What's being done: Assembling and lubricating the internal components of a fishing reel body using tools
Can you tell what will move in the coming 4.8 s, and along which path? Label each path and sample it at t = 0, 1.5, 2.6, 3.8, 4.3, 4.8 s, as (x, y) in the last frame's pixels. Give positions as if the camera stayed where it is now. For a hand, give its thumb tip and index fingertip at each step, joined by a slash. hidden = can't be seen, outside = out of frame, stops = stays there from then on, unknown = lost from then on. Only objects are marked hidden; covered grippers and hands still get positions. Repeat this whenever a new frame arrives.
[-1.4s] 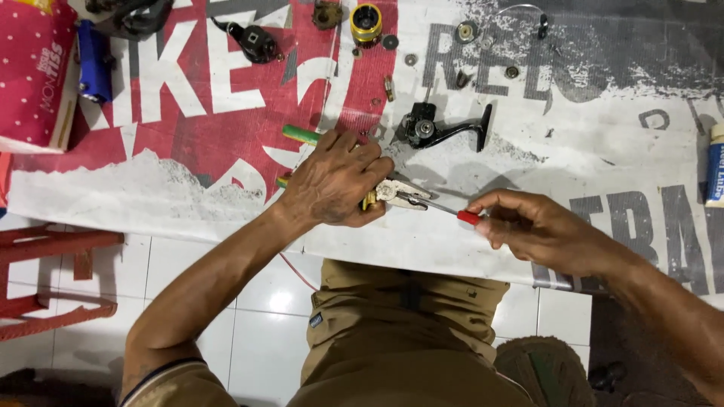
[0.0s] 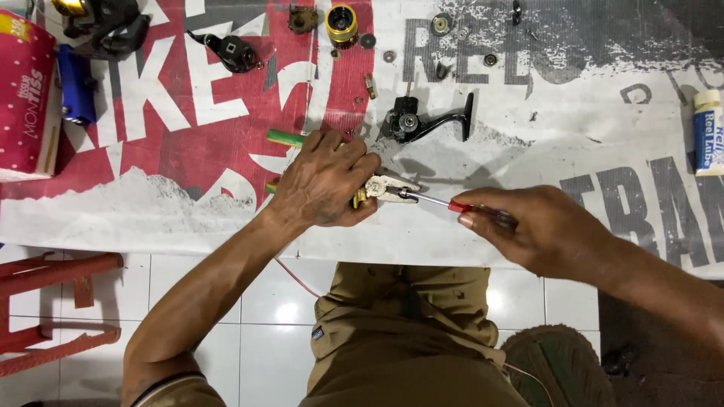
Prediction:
right hand: (474, 228)/(459, 206) (482, 206)/(455, 197) (469, 228)/(455, 211) (471, 225)/(459, 204) (471, 217)/(464, 203) (475, 230)/(462, 207)

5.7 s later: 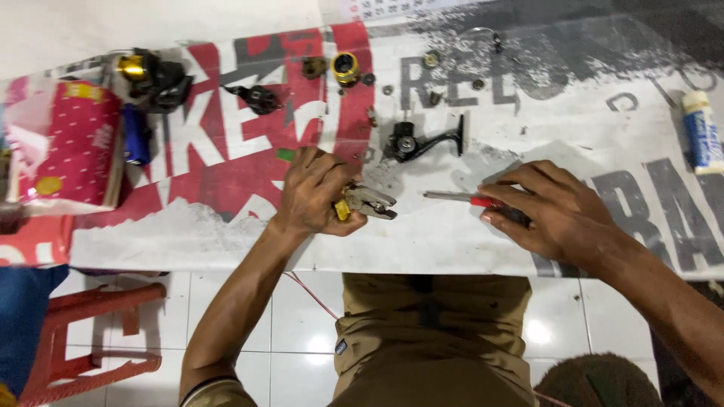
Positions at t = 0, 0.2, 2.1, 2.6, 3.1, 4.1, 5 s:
green and yellow handled pliers: (345, 199) (348, 199) (351, 178) (334, 185) (337, 179) stops
blue and yellow WD-40 spray can: hidden hidden outside (448, 228) (377, 242) (383, 226) outside
small metal pinion gear with bearing: (379, 208) (384, 206) (377, 176) (358, 189) (368, 181) (369, 179) (368, 171)
left hand: (362, 204)/(353, 176) (367, 203)/(360, 176) (365, 182)/(364, 158) (356, 196)/(347, 161) (361, 185)/(351, 158) (360, 185)/(351, 158) (352, 176)/(356, 157)
right hand: (487, 216)/(474, 190) (444, 223)/(440, 186) outside (435, 230)/(434, 203) (385, 230)/(367, 198) (404, 212)/(372, 191) outside

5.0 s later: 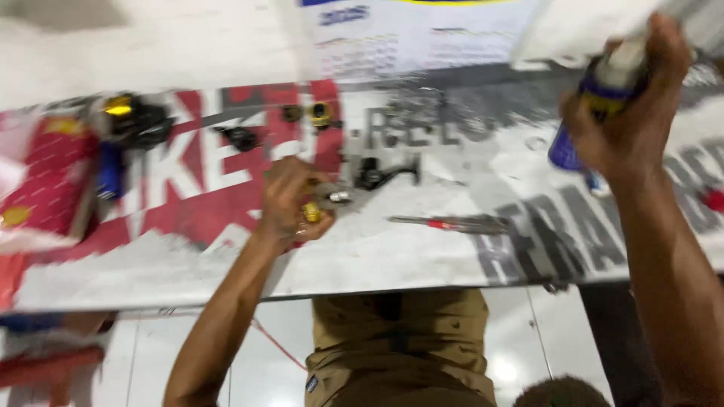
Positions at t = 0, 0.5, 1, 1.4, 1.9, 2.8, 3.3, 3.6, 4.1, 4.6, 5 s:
green and yellow handled pliers: (315, 201) (327, 198) (337, 198) (323, 187) (330, 198) (314, 218) (338, 219) (340, 220) (344, 224) stops
screwdriver with red collar: (439, 224) (439, 224) (439, 224) (439, 224) (440, 225) (441, 226) (437, 228) (432, 224) (425, 228) stops
blue and yellow WD-40 spray can: (600, 102) (682, 107) (611, 143) (611, 143) (611, 143) (611, 143) (611, 143) hidden hidden hidden hidden
small metal pinion gear with bearing: (338, 197) (352, 189) (371, 188) (357, 172) (363, 185) (341, 220) (371, 220) (374, 222) stops
left hand: (324, 201)/(328, 185) (339, 200)/(331, 183) (351, 201)/(343, 178) (343, 192)/(326, 166) (346, 202)/(334, 176) (327, 219)/(320, 201) (351, 221)/(341, 199) (355, 224)/(343, 201) stops
right hand: (580, 91)/(655, 38) (668, 84)/(713, 75) (455, 202)/(517, 161) (316, 279)/(307, 214) (360, 228)/(356, 185) (469, 239)/(465, 215) (461, 240)/(456, 224) (462, 234)/(456, 229) (445, 235)/(441, 220) (441, 250)/(441, 231) (439, 244)/(437, 231)

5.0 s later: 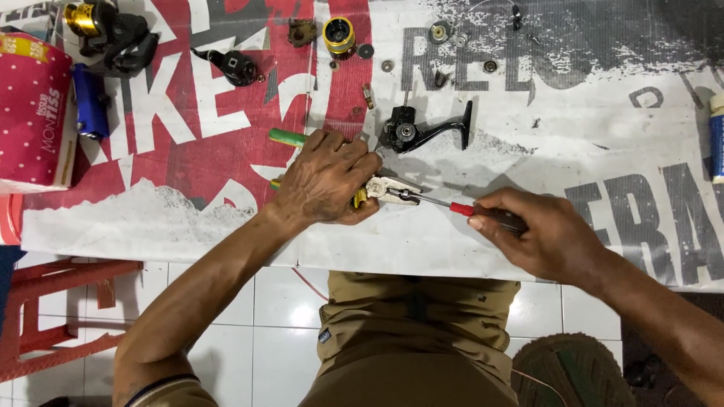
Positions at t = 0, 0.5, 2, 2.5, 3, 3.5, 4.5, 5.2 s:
green and yellow handled pliers: (363, 189) (361, 188) (303, 186) (292, 186) (344, 190) (365, 194) stops
screwdriver with red collar: (463, 209) (464, 204) (401, 213) (389, 220) (451, 215) (460, 227) (457, 223) (453, 231)
small metal pinion gear with bearing: (404, 194) (402, 194) (331, 195) (314, 192) (385, 198) (405, 206) stops
left hand: (377, 195)/(366, 164) (376, 197)/(366, 165) (326, 203)/(312, 166) (316, 202)/(302, 166) (360, 192)/(353, 168) (379, 200)/(369, 179) (380, 206)/(373, 172) (382, 206)/(369, 176)
right hand: (479, 227)/(479, 209) (477, 225)/(478, 201) (425, 246)/(429, 214) (423, 249)/(411, 202) (478, 246)/(476, 203) (476, 234)/(465, 239) (479, 248)/(453, 227) (465, 240)/(440, 222)

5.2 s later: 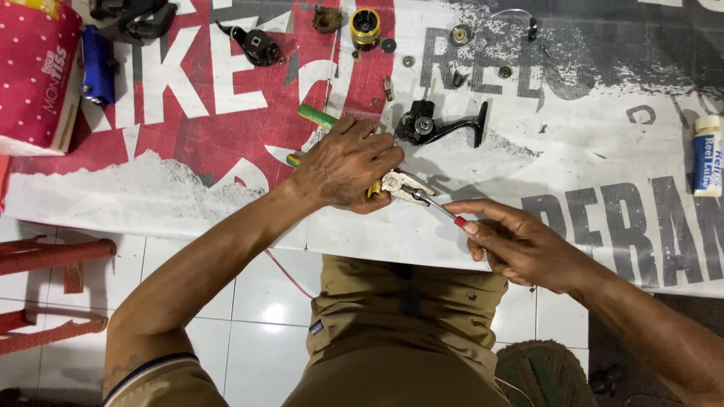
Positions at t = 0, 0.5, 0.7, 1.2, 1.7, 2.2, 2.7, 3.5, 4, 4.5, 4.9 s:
green and yellow handled pliers: (379, 180) (377, 180) (376, 180) (377, 183) (392, 195) (406, 180) (372, 223) stops
screwdriver with red collar: (462, 222) (459, 213) (460, 221) (467, 220) (472, 206) (481, 204) hidden hidden hidden hidden hidden
small metal pinion gear with bearing: (417, 194) (416, 195) (416, 195) (418, 196) (434, 204) (443, 173) (459, 211) (450, 233) (445, 236) (436, 231) (430, 228)
left hand: (396, 192)/(386, 163) (392, 191)/(386, 165) (391, 190)/(384, 165) (393, 188)/(387, 163) (412, 200)/(393, 172) (418, 190)/(418, 147) (447, 218)/(468, 195) (453, 240)/(454, 224) (442, 238)/(460, 229) (437, 237)/(447, 218) (431, 234)/(445, 220)
right hand: (474, 230)/(450, 212) (472, 228)/(443, 204) (466, 226)/(442, 214) (465, 226)/(444, 199) (448, 206)/(432, 176) (454, 185)/(437, 193) (453, 204)/(432, 198) (427, 231)/(422, 207) (439, 230)/(424, 211) (436, 227)/(418, 210) (436, 222)/(419, 207)

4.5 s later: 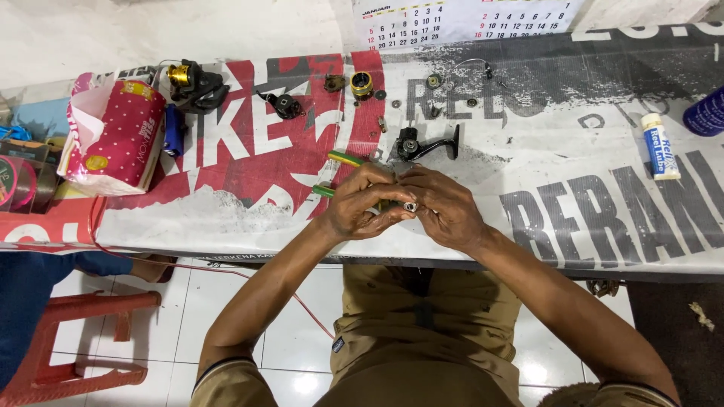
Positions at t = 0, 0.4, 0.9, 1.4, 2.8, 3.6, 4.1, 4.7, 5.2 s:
screwdriver with red collar: hidden hidden hidden hidden (429, 189) (419, 163) (423, 174) (524, 127) (632, 137)
small metal pinion gear with bearing: (409, 207) (405, 205) (400, 207) (395, 210) (383, 191) (400, 181) (405, 177) (424, 163) (435, 163)
left hand: (410, 210)/(414, 193) (406, 209)/(412, 194) (404, 210)/(407, 199) (397, 210)/(393, 201) (385, 190)/(386, 177) (393, 183)/(400, 177) (399, 177)/(405, 167) (428, 167)/(432, 154) (434, 165)/(438, 152)
right hand: (410, 205)/(397, 195) (409, 201)/(397, 192) (404, 200)/(395, 193) (398, 204)/(390, 195) (412, 186)/(403, 175) (406, 181)/(406, 182) (403, 177)/(406, 176) (513, 143)/(498, 129) (610, 135)/(615, 110)

